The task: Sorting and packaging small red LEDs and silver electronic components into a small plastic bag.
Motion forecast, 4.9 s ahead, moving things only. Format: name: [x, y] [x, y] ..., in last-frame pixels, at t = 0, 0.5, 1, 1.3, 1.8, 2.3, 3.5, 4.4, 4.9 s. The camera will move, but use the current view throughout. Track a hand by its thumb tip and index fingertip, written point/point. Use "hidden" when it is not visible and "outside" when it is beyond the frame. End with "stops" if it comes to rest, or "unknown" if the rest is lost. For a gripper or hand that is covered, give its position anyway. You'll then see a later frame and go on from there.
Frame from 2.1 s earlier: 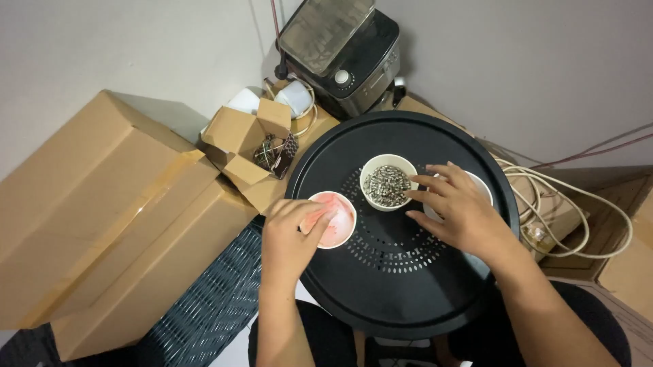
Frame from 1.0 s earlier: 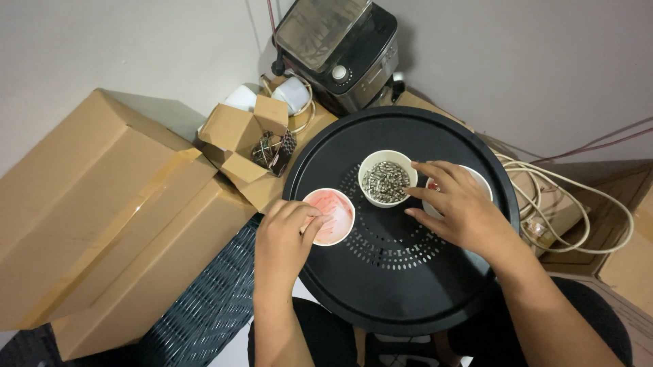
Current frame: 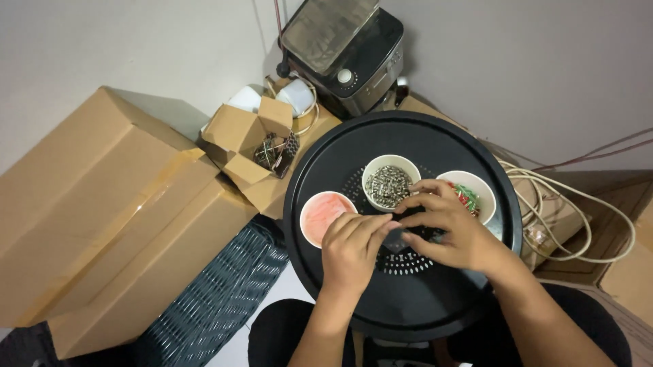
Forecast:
small clear zip bag: [395, 236] [405, 220] [399, 223] [400, 221] [400, 220] [401, 221] [403, 228] [407, 233] [409, 233]
left hand: [395, 220]/[393, 215] [382, 213]/[380, 200] [385, 214]/[389, 209] [385, 214]/[385, 210] [410, 229]/[395, 206] [404, 228]/[399, 205] [414, 237]/[407, 222] [418, 243]/[407, 216] [419, 244]/[412, 218]
right hand: [403, 237]/[397, 229] [418, 219]/[415, 214] [415, 216]/[413, 209] [415, 215]/[413, 209] [409, 226]/[411, 216] [408, 226]/[408, 209] [414, 226]/[411, 217] [458, 172]/[454, 170] [451, 203]/[447, 204]

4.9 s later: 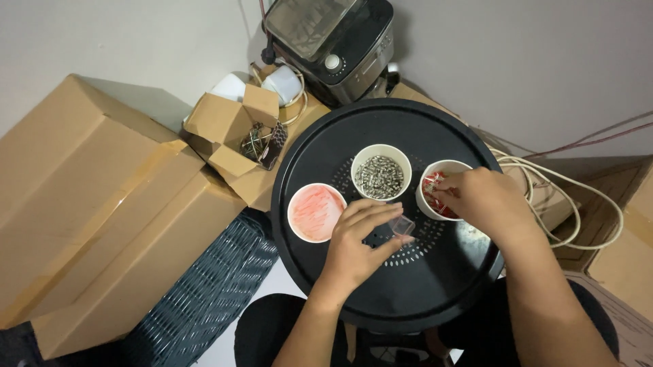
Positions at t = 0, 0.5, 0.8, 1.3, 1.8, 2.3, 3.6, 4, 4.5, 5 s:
small clear zip bag: [401, 226] [399, 226] [399, 223] [395, 225] [397, 223] [396, 226] [383, 211] [382, 208] [386, 213] [388, 217]
red LED: hidden hidden [415, 213] [399, 221] hidden hidden hidden hidden hidden hidden
left hand: [411, 238]/[403, 211] [410, 237]/[402, 211] [409, 237]/[399, 208] [407, 236]/[399, 209] [408, 237]/[396, 205] [408, 241]/[392, 205] [387, 215]/[377, 203] [395, 216]/[374, 195] [402, 223]/[375, 195] [400, 223]/[387, 202]
right hand: [443, 194]/[440, 194] [440, 182]/[440, 188] [427, 207]/[433, 215] [405, 222]/[413, 228] [411, 229]/[403, 217] [407, 222]/[400, 216] [395, 235]/[399, 231] [393, 232]/[402, 231] [398, 238]/[401, 227] [439, 193]/[435, 198]

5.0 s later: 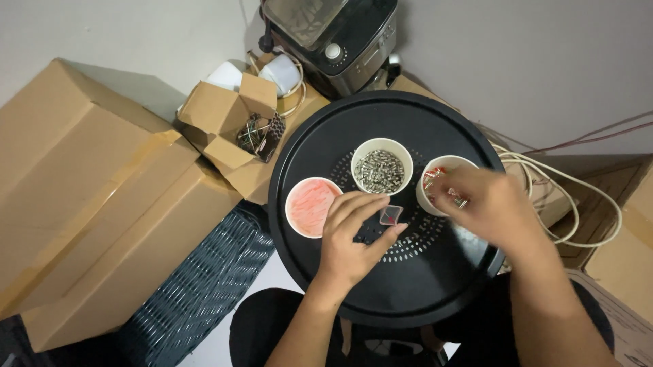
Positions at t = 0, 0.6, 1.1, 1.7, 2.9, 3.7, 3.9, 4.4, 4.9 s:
small clear zip bag: [390, 216] [405, 226] stops
left hand: [401, 223]/[389, 201] [416, 233]/[406, 206] stops
right hand: [441, 191]/[437, 197] [436, 201]/[434, 195] [441, 181]/[437, 177] [436, 195]/[438, 191] [438, 181]/[439, 186] [446, 180]/[441, 176] [443, 193]/[440, 202] [443, 192]/[434, 193] [442, 184]/[437, 177]

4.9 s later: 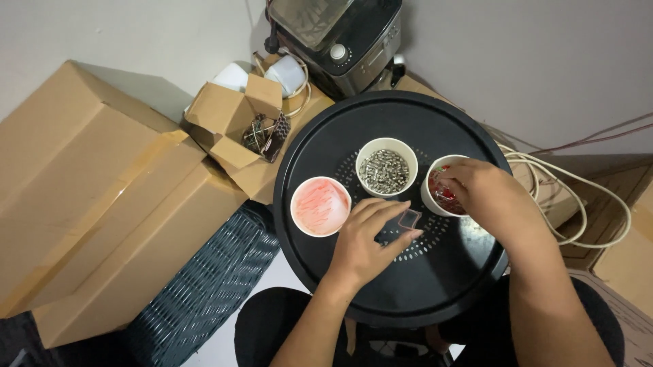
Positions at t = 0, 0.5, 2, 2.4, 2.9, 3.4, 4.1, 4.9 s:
right hand: [448, 182]/[443, 175] [437, 186]/[437, 188] [444, 195]/[445, 208] [439, 183]/[436, 181] [430, 187]/[429, 188] [409, 208]/[403, 204] [447, 188]/[442, 179] [440, 172]/[439, 168]

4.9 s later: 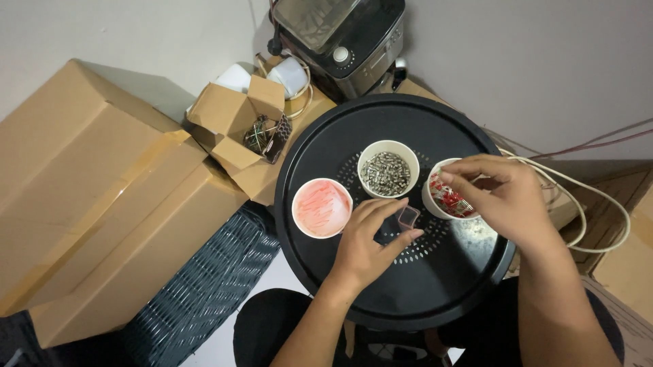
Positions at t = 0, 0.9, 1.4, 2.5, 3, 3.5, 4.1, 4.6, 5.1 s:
right hand: [442, 175]/[441, 171] [422, 221]/[409, 212] [442, 173]/[440, 169] [449, 177]/[445, 170] [412, 201]/[410, 197] [409, 209]/[408, 204] [411, 206]/[409, 203] [413, 208]/[411, 201] [422, 204]/[415, 195]

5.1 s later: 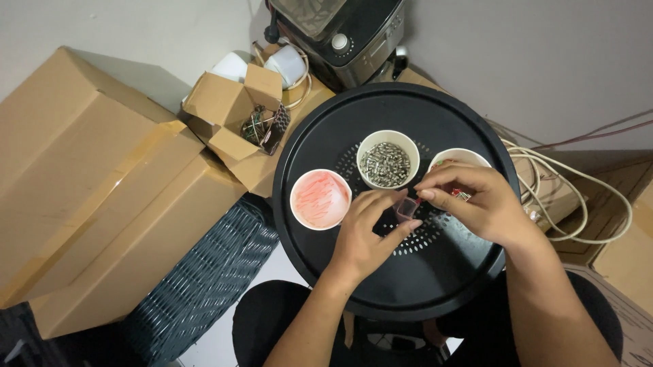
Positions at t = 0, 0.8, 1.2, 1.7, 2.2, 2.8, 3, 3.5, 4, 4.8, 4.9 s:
small clear zip bag: [405, 209] [402, 209] [403, 208] [406, 208] [408, 210] [414, 208] [416, 204] [410, 181] [404, 203] stops
red LED: hidden hidden hidden hidden hidden hidden hidden hidden [442, 175] [414, 204] [414, 204]
left hand: [417, 221]/[404, 194] [414, 220]/[403, 193] [412, 221]/[404, 193] [417, 222]/[407, 192] [418, 221]/[409, 192] [422, 220]/[413, 190] [427, 216]/[417, 187] [424, 193]/[408, 163] [416, 215]/[410, 187] [413, 219]/[406, 190] [412, 220]/[405, 190]
right hand: [422, 195]/[415, 186] [411, 210]/[404, 197] [415, 210]/[407, 197] [445, 162]/[440, 154] [439, 180]/[438, 172] [441, 179]/[437, 173] [441, 179]/[437, 173] [434, 183]/[435, 181] [450, 180]/[446, 177] [426, 205]/[422, 193] [423, 207]/[418, 193]

